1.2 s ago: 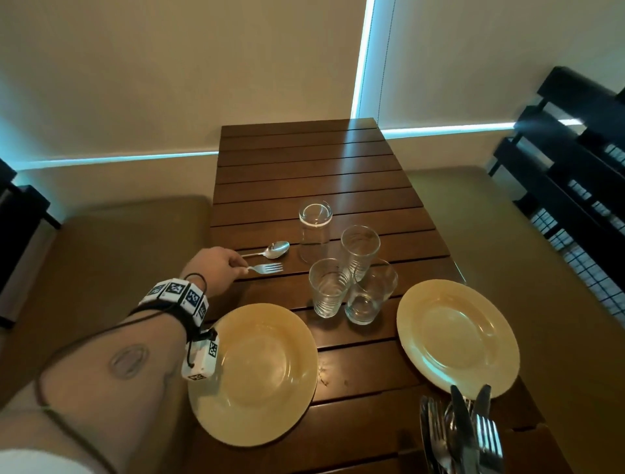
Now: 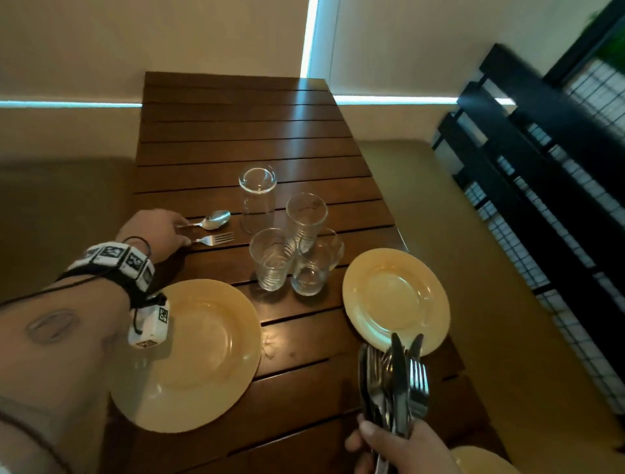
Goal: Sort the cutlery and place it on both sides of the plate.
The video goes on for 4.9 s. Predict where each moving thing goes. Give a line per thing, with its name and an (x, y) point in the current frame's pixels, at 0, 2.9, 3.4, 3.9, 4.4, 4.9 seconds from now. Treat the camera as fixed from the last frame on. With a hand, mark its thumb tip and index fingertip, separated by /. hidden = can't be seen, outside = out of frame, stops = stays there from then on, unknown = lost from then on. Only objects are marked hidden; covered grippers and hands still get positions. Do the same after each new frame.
bunch of steel cutlery: hidden hidden hidden (422, 460) outside outside

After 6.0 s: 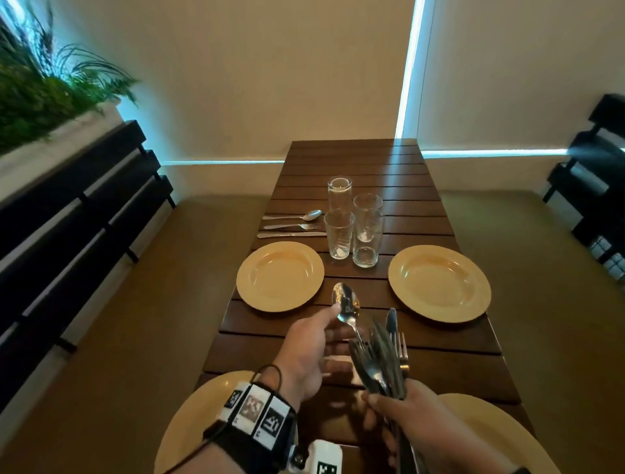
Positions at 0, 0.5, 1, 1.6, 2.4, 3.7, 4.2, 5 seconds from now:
bunch of steel cutlery: (383, 369) (388, 375) (404, 376) (406, 374) (415, 377) (444, 413) (428, 399) (422, 391)
steel spoon: (354, 325) (265, 278) (268, 331) (270, 325) stops
left hand: (341, 311)/(355, 321) (264, 277)/(273, 281) (271, 332)/(275, 331) (265, 324)/(276, 321) (377, 344)/(371, 332) (266, 334)/(266, 334) (271, 342)/(273, 343) (367, 356)/(364, 371)
right hand: (367, 398)/(365, 401) (372, 407)/(369, 413) (382, 406)/(379, 408) (388, 410)/(382, 414) (391, 406)/(388, 409) (416, 445)/(410, 446) (403, 432)/(398, 428) (400, 429)/(394, 414)

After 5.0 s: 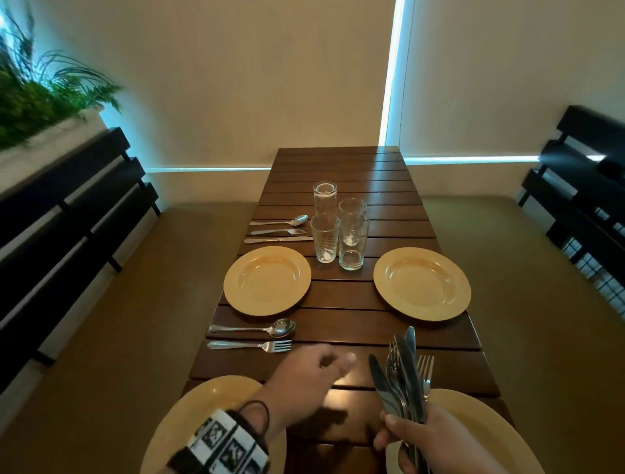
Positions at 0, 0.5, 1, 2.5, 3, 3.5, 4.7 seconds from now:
bunch of steel cutlery: (405, 385) (427, 400) (428, 415) (421, 389) (427, 391) (428, 392) outside
steel table knife: hidden (380, 385) (338, 357) (249, 366) stops
left hand: (353, 353)/(350, 369) (351, 337)/(362, 356) (332, 335)/(341, 348) (243, 362)/(253, 354) (243, 363)/(254, 353) (243, 365)/(254, 355) outside/(474, 473)
right hand: (385, 423)/(379, 409) (400, 434)/(390, 431) (402, 449)/(391, 425) (398, 439)/(386, 428) (402, 425)/(389, 423) (404, 428)/(391, 430) outside

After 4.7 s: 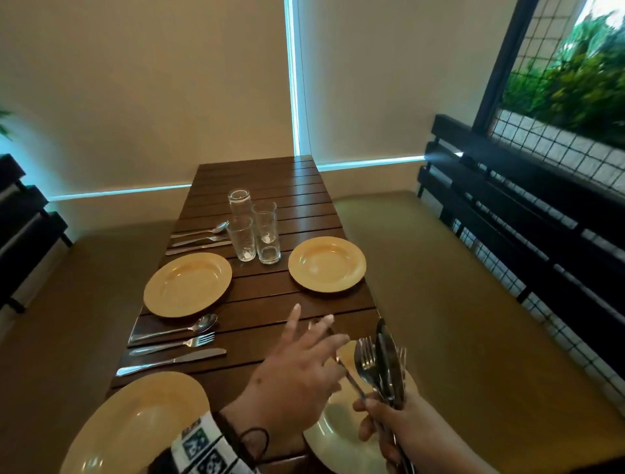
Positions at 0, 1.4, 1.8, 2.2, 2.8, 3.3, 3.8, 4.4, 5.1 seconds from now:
bunch of steel cutlery: (384, 371) (450, 374) (441, 373) (440, 384) (424, 380) (439, 376) (437, 373) (432, 373) (406, 420)
steel spoon: (342, 367) (346, 332) (349, 326) stops
steel fork: hidden hidden hidden (378, 336) (381, 377) (341, 310) (340, 318) stops
steel spoon: hidden hidden hidden (416, 394) (404, 393) (418, 392) (417, 388) (412, 389) (413, 424)
left hand: (335, 398)/(344, 382) (346, 332)/(342, 335) (425, 339)/(418, 332) (357, 301)/(358, 307) (371, 370)/(383, 366) (336, 308)/(336, 311) (338, 316)/(335, 320) (385, 303)/(379, 306) (360, 373)/(356, 370)
right hand: (364, 398)/(355, 409) (426, 392)/(412, 398) (420, 392)/(408, 398) (416, 400)/(402, 407) (404, 401)/(391, 413) (416, 392)/(405, 404) (416, 389)/(405, 399) (412, 390)/(401, 401) (389, 462)/(387, 455)

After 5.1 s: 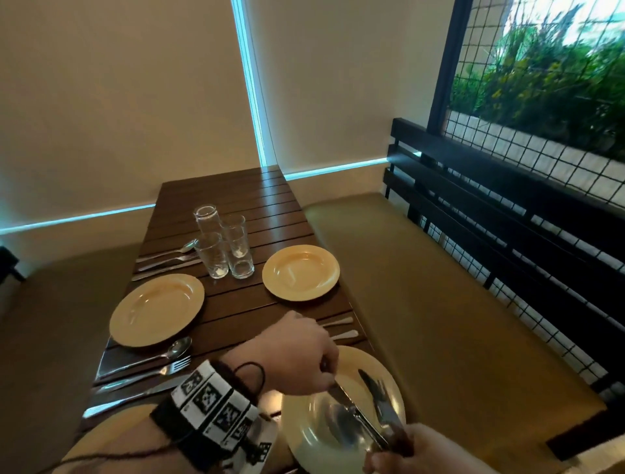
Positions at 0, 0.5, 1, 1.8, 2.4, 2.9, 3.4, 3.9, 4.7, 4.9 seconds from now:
bunch of steel cutlery: (386, 418) (411, 430) hidden hidden hidden (420, 376) (384, 338) hidden hidden hidden
steel table knife: (352, 409) (329, 366) hidden hidden hidden (306, 316) stops
steel spoon: (392, 421) (393, 455) hidden hidden hidden (381, 378) (355, 354) hidden hidden hidden
right hand: (372, 463)/(370, 457) (387, 464)/(382, 469) unknown

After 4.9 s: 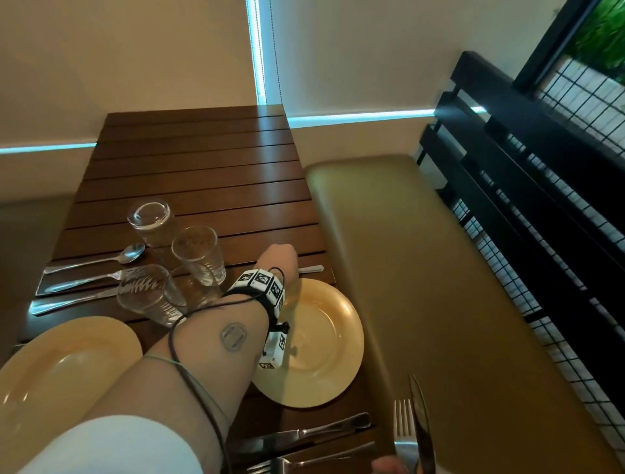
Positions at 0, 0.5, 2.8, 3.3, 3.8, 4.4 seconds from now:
steel fork: hidden hidden (287, 256) (275, 260) stops

